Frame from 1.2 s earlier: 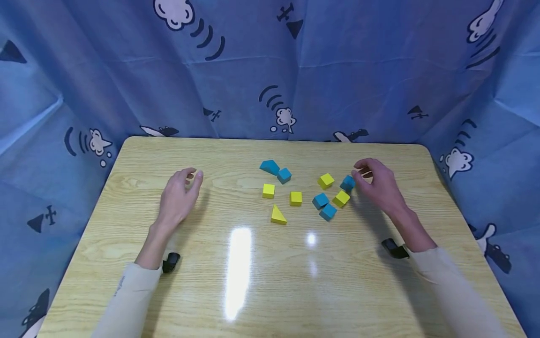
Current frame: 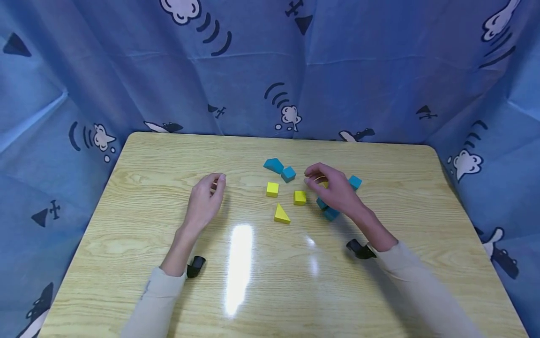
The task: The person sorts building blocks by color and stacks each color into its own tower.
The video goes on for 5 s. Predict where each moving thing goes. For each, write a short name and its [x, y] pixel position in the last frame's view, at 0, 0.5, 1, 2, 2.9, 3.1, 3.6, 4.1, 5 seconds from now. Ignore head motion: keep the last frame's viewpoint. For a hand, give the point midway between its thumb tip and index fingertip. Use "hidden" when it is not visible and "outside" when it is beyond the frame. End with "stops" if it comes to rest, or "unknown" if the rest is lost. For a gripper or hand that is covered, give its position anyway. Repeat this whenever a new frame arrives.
yellow cube block: [273, 190] [273, 190] [273, 190] [257, 200] [242, 212] [242, 215] [238, 219] stops
left hand: [234, 177] [241, 180] [245, 183] [247, 189] [248, 201] [249, 205] [248, 217] [247, 220] [247, 222]
right hand: [314, 178] [293, 183] [281, 188] [263, 201] [251, 212] [250, 216] [248, 220] [251, 220] [274, 202]

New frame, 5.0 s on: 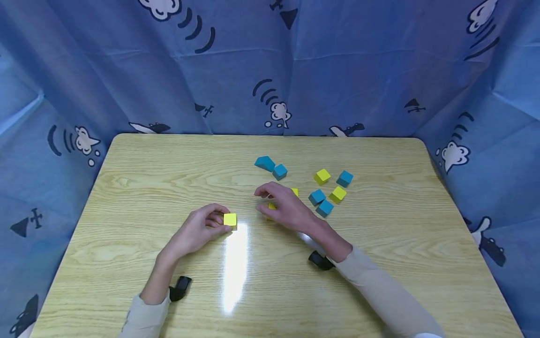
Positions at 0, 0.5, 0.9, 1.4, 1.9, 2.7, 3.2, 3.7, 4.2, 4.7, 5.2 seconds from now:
yellow cube block: [294, 192] [294, 192] [294, 192] [293, 194] [293, 196] [289, 196] [279, 196] [266, 201] [254, 209] [248, 216] [245, 218]
right hand: [265, 201] [285, 193] [296, 192] [300, 196] [299, 196] [297, 196] [290, 196] [277, 203] [263, 210] [256, 218] [254, 220]

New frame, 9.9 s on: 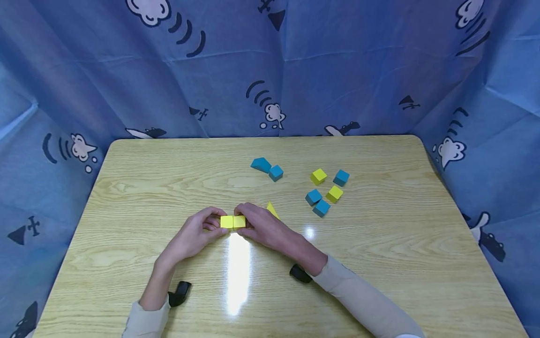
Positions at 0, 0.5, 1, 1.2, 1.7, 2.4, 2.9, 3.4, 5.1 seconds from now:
yellow cube block: [318, 176] [318, 176] [318, 176] [318, 176] [318, 176] [318, 176] [318, 176] [317, 175] [288, 181]
right hand: [246, 224] [249, 220] [259, 203] [265, 198] [283, 184] [313, 172] [323, 169] [324, 174] [294, 182]

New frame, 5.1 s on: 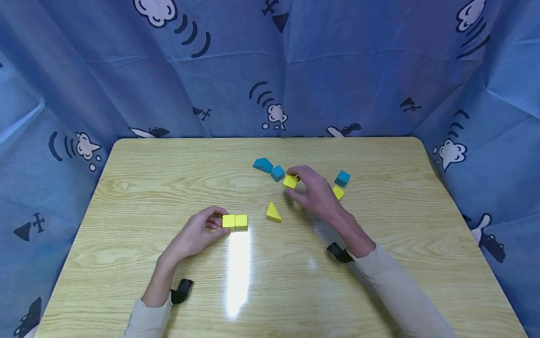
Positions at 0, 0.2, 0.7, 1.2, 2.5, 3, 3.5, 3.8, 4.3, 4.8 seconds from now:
yellow cube block: [290, 181] [283, 185] [262, 197] [243, 206] [227, 217] stops
right hand: [296, 182] [289, 186] [268, 197] [249, 208] [234, 218] [235, 218] [247, 210] [257, 206] [279, 200] [306, 194]

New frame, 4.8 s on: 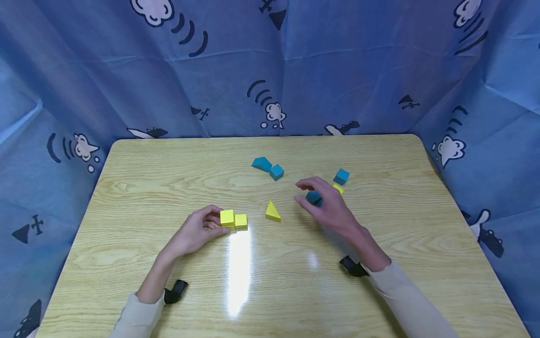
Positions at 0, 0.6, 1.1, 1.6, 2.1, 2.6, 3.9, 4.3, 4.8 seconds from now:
yellow cube block: [338, 189] [338, 189] [338, 189] [334, 192] [329, 187] [317, 185] [271, 195] [259, 201] [248, 207]
right hand: [305, 192] [335, 186] [344, 189] [344, 192] [339, 188] [328, 186] [281, 196] [268, 202] [257, 208]

